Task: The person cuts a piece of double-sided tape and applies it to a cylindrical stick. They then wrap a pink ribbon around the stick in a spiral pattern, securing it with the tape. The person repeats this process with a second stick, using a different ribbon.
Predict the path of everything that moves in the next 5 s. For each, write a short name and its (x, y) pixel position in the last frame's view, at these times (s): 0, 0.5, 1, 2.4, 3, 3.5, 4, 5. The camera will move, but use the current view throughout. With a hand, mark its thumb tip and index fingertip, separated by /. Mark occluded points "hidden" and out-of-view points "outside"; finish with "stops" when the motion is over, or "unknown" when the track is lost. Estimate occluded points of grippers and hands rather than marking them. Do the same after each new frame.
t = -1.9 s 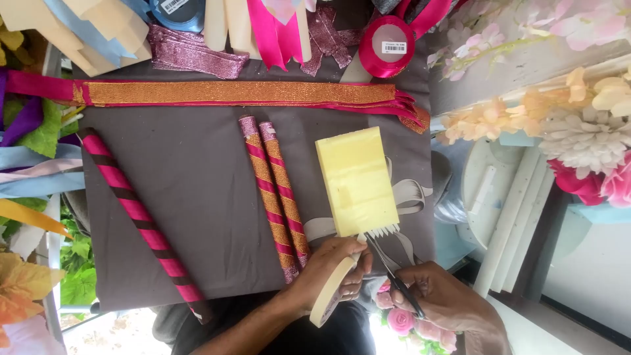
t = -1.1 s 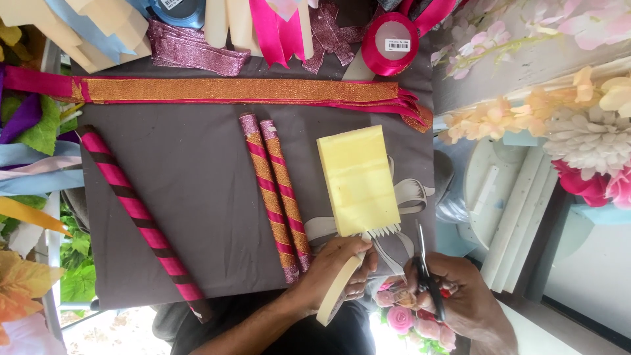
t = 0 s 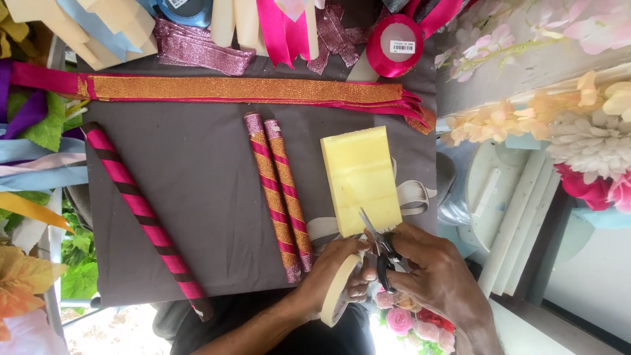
black-handled scissors: (380, 248) (377, 245) (406, 289) (392, 279) (428, 283) (395, 267) (375, 251) (392, 280)
left hand: (367, 244)/(366, 262) (368, 249)/(368, 257) (368, 247)/(371, 275) (368, 250)/(369, 275) (368, 244)/(370, 270) (369, 244)/(386, 255) (367, 245)/(361, 265) (364, 248)/(364, 272)
right hand: (389, 263)/(389, 261) (383, 264)/(394, 266) (406, 306)/(392, 315) (384, 294)/(389, 313) (424, 301)/(433, 312) (373, 292)/(370, 247) (380, 267)/(393, 269) (381, 291)/(391, 312)

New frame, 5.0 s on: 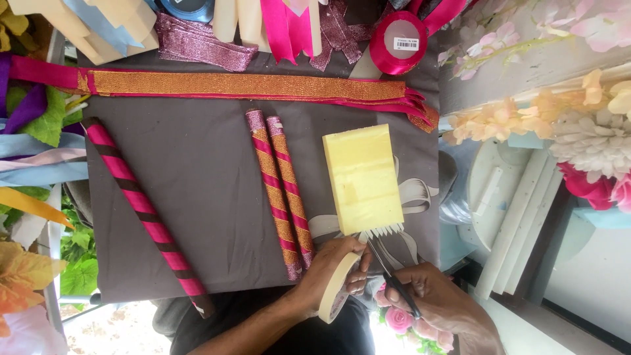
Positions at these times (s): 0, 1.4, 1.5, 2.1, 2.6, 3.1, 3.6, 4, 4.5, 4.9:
black-handled scissors: (392, 277) (405, 286) (411, 290) (392, 267) (371, 253) (376, 253) (399, 285) (391, 280) stops
left hand: (364, 245)/(364, 269) (366, 246)/(364, 264) (366, 245)/(366, 266) (368, 242)/(381, 254) (361, 237)/(365, 269) (361, 247)/(364, 271) (363, 246)/(363, 262) (363, 245)/(362, 261) (363, 245)/(361, 264) (365, 251)/(360, 273)
right hand: (381, 289)/(391, 309) (400, 304)/(379, 301) (401, 306)/(380, 303) (370, 286)/(368, 252) (377, 268)/(393, 270) (385, 268)/(400, 271) (387, 298)/(376, 306) (381, 292)/(384, 309) (383, 286)/(397, 308) (379, 290)/(396, 311)

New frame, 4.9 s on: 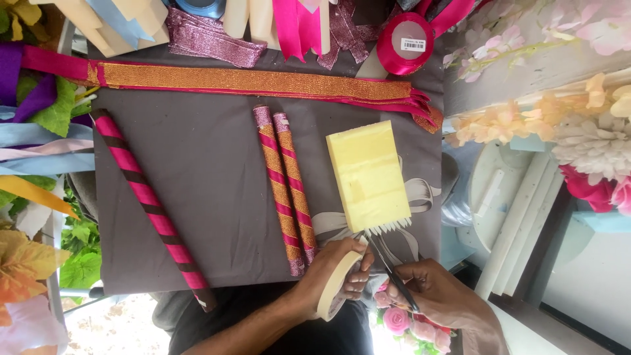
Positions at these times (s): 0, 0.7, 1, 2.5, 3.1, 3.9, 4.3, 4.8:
roll of double-sided tape: (339, 285) (339, 277) (339, 277) (339, 281) (341, 281) (340, 282) (332, 308) (277, 340)
black-handled scissors: (391, 274) (411, 286) (433, 277) (380, 253) (397, 279) (394, 272) (391, 282) (388, 266)
left hand: (368, 247)/(362, 269) (364, 240)/(364, 261) (364, 240)/(362, 261) (359, 241)/(359, 263) (363, 242)/(358, 268) (363, 242)/(356, 265) (362, 263)/(359, 293) (317, 283)/(327, 323)
right hand: (380, 286)/(397, 307) (401, 303)/(398, 307) (435, 304)/(409, 288) (373, 263)/(384, 264) (385, 294)/(402, 312) (382, 285)/(396, 302) (383, 300)/(389, 313) (389, 290)/(395, 269)

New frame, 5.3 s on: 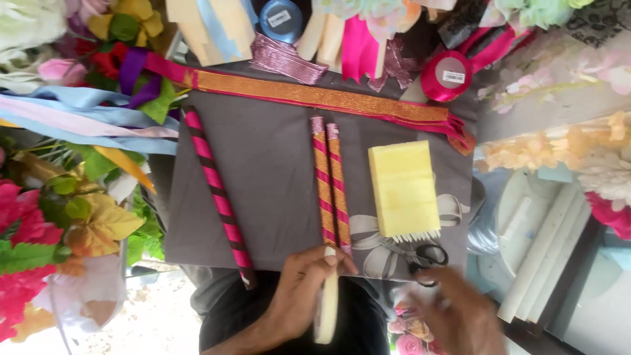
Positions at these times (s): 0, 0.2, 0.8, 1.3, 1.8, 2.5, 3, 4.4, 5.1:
roll of double-sided tape: (326, 307) (334, 304) (287, 275) (260, 244) (278, 201) stops
dark stick with pink spiral ribbon: (218, 196) (218, 196) (218, 196) (218, 196) (220, 199) (217, 196) (232, 202) (238, 157) (261, 202)
gold glitter ribbon: (320, 97) (320, 97) (320, 97) (320, 97) (320, 97) (320, 97) (321, 94) (311, 130) (310, 202)
left hand: (334, 255)/(354, 274) (337, 262)/(358, 273) (289, 251)/(313, 244) (235, 216)/(269, 199) (205, 149)/(186, 146) (193, 149)/(221, 141) (212, 159)/(245, 158) (259, 85)/(260, 102) (298, 176)/(291, 204)
right hand: (406, 301)/(414, 278) (327, 347)/(328, 325) (285, 315)/(292, 301) (256, 281)/(265, 279) (273, 218)/(293, 210) (264, 92)/(271, 86) (261, 83)/(264, 79) (326, 156)/(330, 139) (343, 207)/(337, 189)

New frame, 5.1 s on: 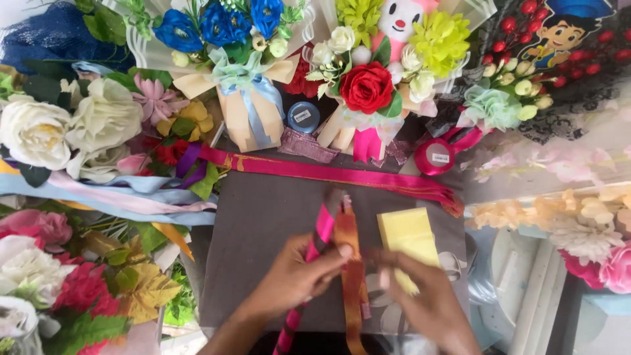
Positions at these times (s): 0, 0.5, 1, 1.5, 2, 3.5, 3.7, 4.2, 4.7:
dark stick with pink spiral ribbon: (308, 271) (301, 283) (310, 276) (313, 266) (349, 221) (354, 217) (348, 225) (356, 260) (361, 276)
gold glitter ribbon: (350, 271) (360, 275) (352, 271) (347, 271) (348, 271) (349, 276) (351, 276) (362, 297) (419, 275)
left hand: (347, 254)/(341, 276) (314, 230)/(340, 256) (343, 220)/(369, 220) (353, 213)/(343, 248) (358, 215)/(335, 249) (367, 215)/(337, 248) (364, 222)/(371, 246) (403, 242)/(404, 250) (430, 262)/(415, 265)
right hand: (377, 275)/(366, 257) (378, 234)/(383, 230) (362, 224)/(364, 223) (363, 219)/(368, 219) (370, 219)/(375, 228) (373, 217)/(378, 229) (427, 256)/(422, 246) (457, 290)/(449, 291) (449, 289)/(444, 290)

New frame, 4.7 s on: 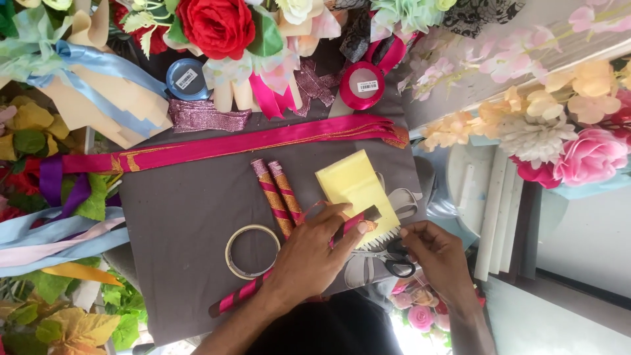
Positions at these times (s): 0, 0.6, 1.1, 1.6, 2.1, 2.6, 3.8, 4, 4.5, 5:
dark stick with pink spiral ribbon: (294, 261) (270, 274) (194, 298) (204, 288) (218, 282) (219, 282) (225, 285) (259, 230) (219, 293) (223, 293)
gold glitter ribbon: (371, 227) (354, 237) (259, 311) (262, 305) (272, 303) (271, 299) (275, 296) (265, 291) (259, 273) (270, 257)
left hand: (363, 226)/(356, 226) (343, 234)/(342, 246) (277, 239)/(241, 284) (286, 233)/(242, 274) (294, 235)/(269, 263) (293, 233)/(268, 259) (295, 234)/(267, 264) (268, 226)/(281, 238) (242, 208)/(245, 259) (240, 190)/(241, 254)
right hand: (403, 233)/(399, 235) (404, 233)/(404, 233) (282, 237)/(307, 239) (293, 230)/(316, 227) (298, 227)/(309, 224) (290, 224)/(294, 220) (284, 218)/(285, 226) (283, 206)/(269, 178) (260, 227)/(269, 231) (258, 217)/(271, 227)

